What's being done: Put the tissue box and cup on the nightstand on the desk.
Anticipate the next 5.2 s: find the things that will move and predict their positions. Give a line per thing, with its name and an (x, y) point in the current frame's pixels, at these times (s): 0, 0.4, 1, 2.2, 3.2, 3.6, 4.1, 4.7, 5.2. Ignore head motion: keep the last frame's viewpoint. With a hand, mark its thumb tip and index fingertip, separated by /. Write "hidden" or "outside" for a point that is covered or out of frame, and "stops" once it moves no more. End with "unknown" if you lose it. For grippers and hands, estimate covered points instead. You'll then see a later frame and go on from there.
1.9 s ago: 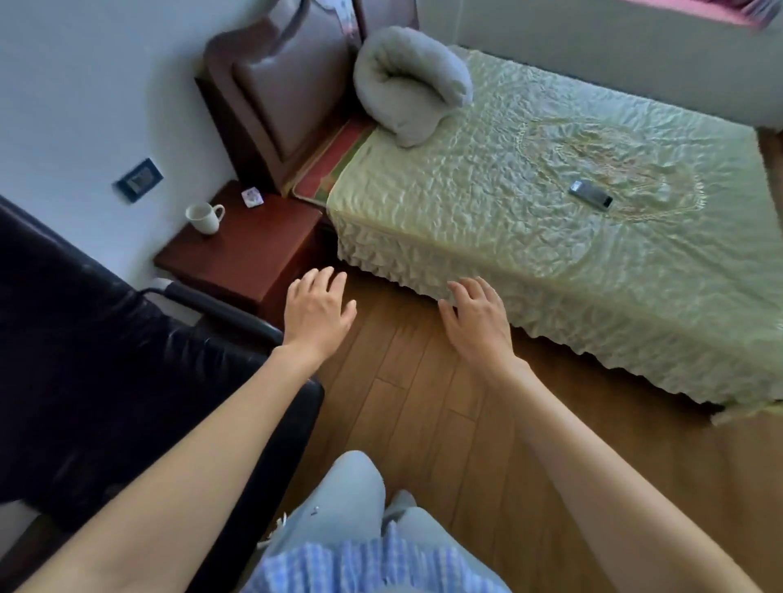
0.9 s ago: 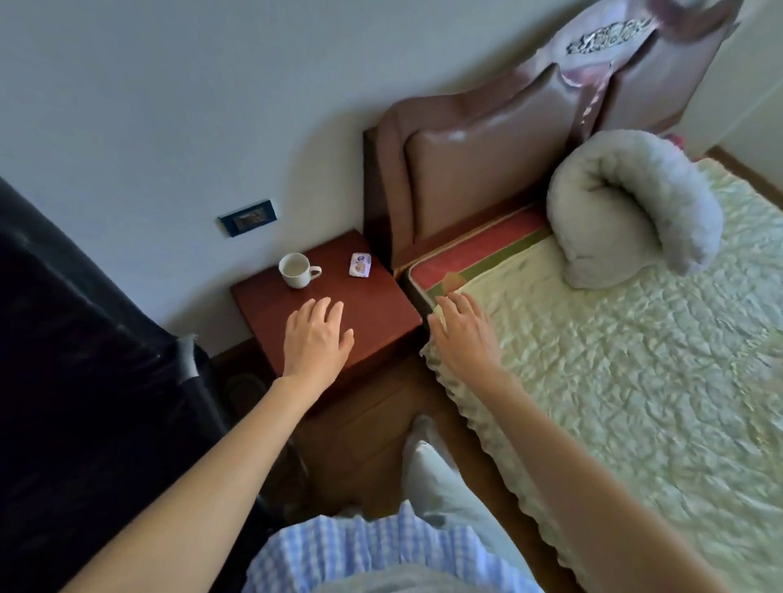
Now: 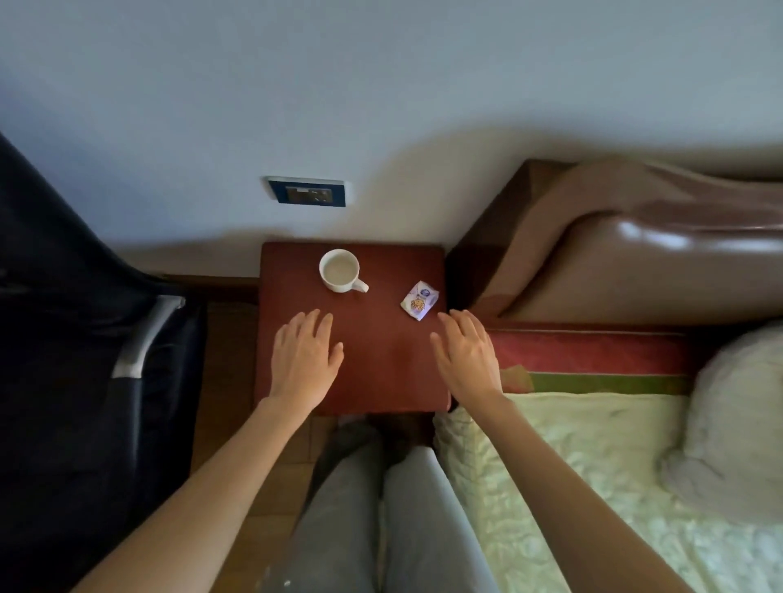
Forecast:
small purple and white tissue pack: (420, 300) (420, 300) (424, 298) (342, 355) (229, 493) outside outside hidden hidden
white ceramic cup: (340, 270) (340, 270) (340, 270) (337, 268) (347, 379) outside outside outside outside
left hand: (339, 343)/(326, 315) (367, 329)/(354, 309) (422, 319)/(419, 290) (342, 370)/(331, 346) (245, 500)/(207, 478) outside outside unknown
right hand: (438, 338)/(445, 323) (431, 318)/(435, 307) (443, 338)/(446, 326) (354, 283)/(360, 282) (355, 383)/(361, 377) outside outside unknown

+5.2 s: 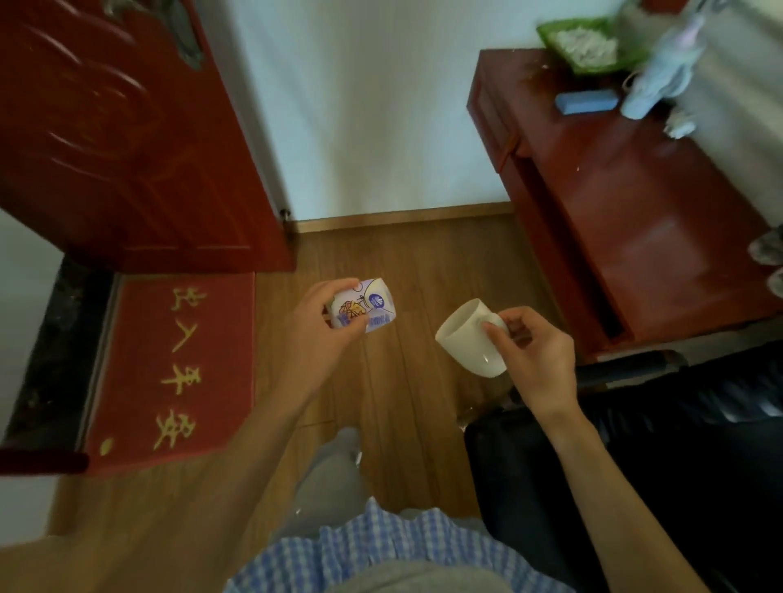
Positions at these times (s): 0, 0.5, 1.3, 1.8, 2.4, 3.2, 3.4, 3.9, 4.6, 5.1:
small purple and white tissue pack: (363, 307) (417, 181) (570, 123) (632, 102) (647, 128) (642, 136) stops
white ceramic cup: (472, 339) (492, 241) (628, 158) (670, 131) (686, 131) (686, 138) (685, 140) (698, 157) (742, 167) (736, 176)
left hand: (367, 317)/(359, 284) (418, 191)/(419, 165) (568, 128)/(576, 113) (632, 103)/(639, 93) (644, 131)/(647, 124) (636, 146)/(630, 135) (639, 143)/(634, 130) (615, 184)/(630, 176) (614, 185)/(633, 176) (619, 182)/(638, 174)
right hand: (485, 323)/(493, 319) (504, 232)/(513, 230) (640, 151)/(647, 154) (678, 132)/(685, 130) (692, 133)/(698, 131) (691, 141)/(697, 139) (692, 142)/(698, 141) (709, 158)/(710, 164) (754, 172)/(753, 177) (723, 184)/(724, 187)

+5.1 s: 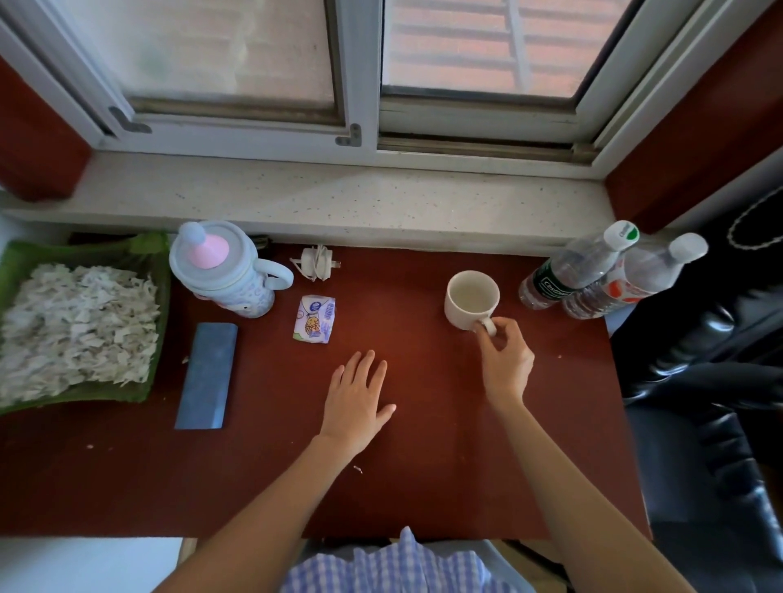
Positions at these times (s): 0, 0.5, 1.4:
white ceramic cup: (471, 301) (475, 306) (465, 279)
right hand: (480, 324)/(485, 327) (478, 334)/(480, 337) (465, 304)/(469, 309)

